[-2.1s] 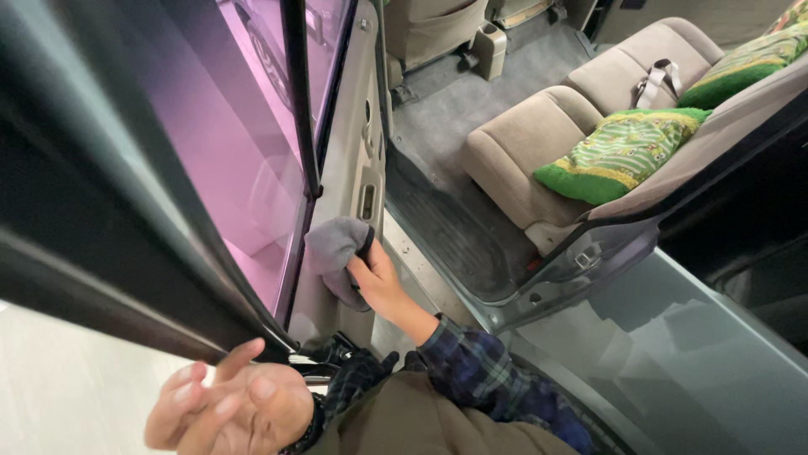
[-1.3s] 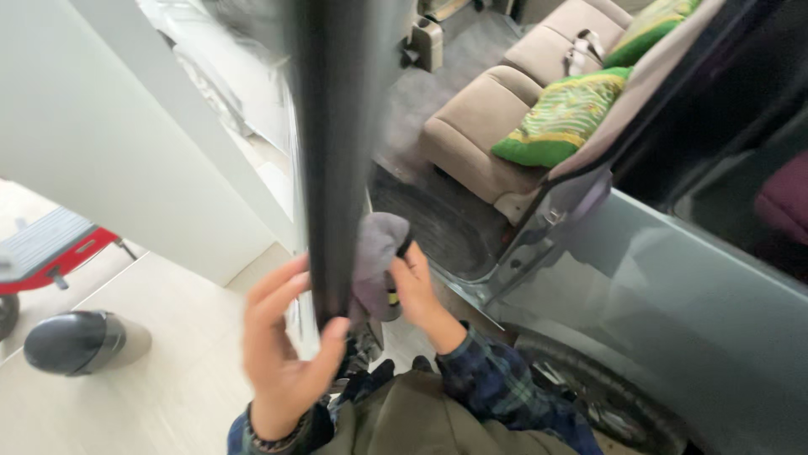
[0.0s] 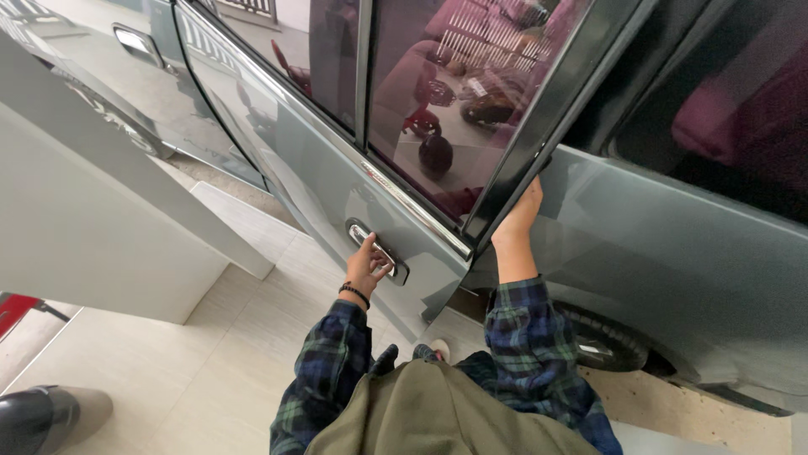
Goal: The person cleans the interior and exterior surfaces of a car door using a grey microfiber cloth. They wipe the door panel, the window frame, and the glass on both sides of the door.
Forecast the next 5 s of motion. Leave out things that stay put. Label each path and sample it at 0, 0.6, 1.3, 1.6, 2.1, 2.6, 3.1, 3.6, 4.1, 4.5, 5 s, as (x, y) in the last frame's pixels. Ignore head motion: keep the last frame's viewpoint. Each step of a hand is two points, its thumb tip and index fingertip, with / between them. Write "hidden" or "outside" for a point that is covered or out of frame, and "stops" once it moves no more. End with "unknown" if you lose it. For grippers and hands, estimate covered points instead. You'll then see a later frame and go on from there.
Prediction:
grey microfiber cloth: hidden (481, 118) (480, 101) (500, 92) (512, 76) outside (508, 43) outside outside outside outside
grey car door with tinted window: (309, 114) (309, 84) (319, 54) (325, 35) (327, 28) outside stops
left hand: (372, 235)/(376, 247) (378, 214)/(383, 223) (400, 201)/(405, 210) (417, 183)/(424, 188) (428, 171)/(433, 178) (418, 186)/(425, 195) (414, 130)/(384, 114) (446, 87)/(422, 59) (487, 25)/outside (484, 19)/outside (459, 19)/outside
right hand: (525, 172)/(516, 165) (446, 132)/(446, 95) (441, 84)/(432, 57) (475, 81)/(474, 50) (511, 73)/(513, 37) outside (496, 40)/(536, 2) outside outside outside outside

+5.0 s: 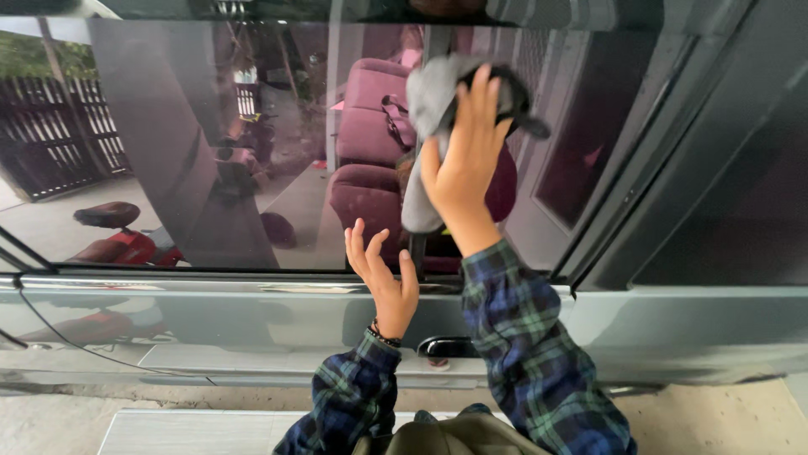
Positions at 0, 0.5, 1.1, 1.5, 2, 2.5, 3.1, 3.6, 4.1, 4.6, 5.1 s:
grey microfiber cloth: (452, 126) (416, 250) (521, 255) (578, 156) (652, 42) outside outside outside (412, 11) (443, 13) (307, 23)
left hand: (402, 253)/(385, 231) (380, 261)/(362, 243) (420, 260)/(394, 240) (439, 222)/(413, 199) (420, 207)/(378, 187) (438, 201)/(400, 178) (443, 205)/(401, 171) (395, 199)/(351, 172) (383, 195)/(329, 163) (352, 193)/(293, 164) (292, 200)/(240, 179)
right hand: (432, 133)/(463, 90) (413, 258)/(419, 235) (521, 246)/(553, 232) (575, 150)/(626, 120) (651, 29)/outside outside outside outside (373, 13)/outside (420, 4)/outside (266, 21)/outside

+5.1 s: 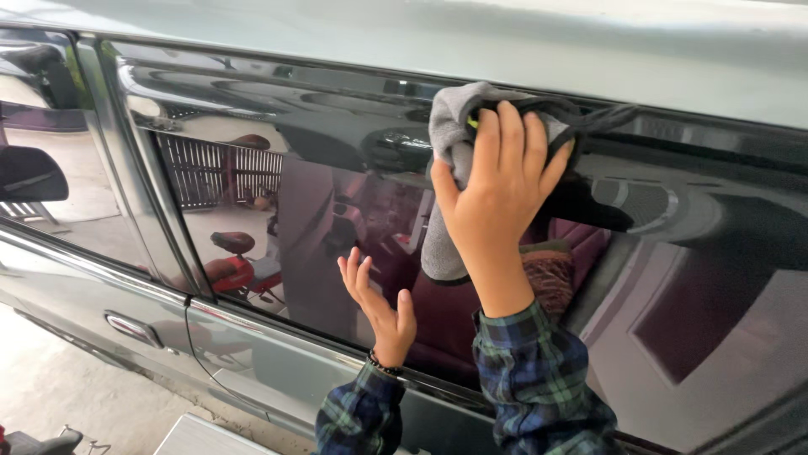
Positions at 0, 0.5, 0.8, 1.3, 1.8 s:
grey microfiber cloth: (477, 158) (383, 167) (330, 174) (220, 174) (146, 192)
left hand: (404, 288)/(365, 258) (335, 286)/(303, 256) (287, 292)/(261, 265) (215, 318)/(190, 299) (149, 352)/(123, 336)
right hand: (442, 151)/(484, 114) (353, 165)/(385, 127) (298, 170)/(325, 130) (191, 182)/(202, 136) (114, 205)/(101, 167)

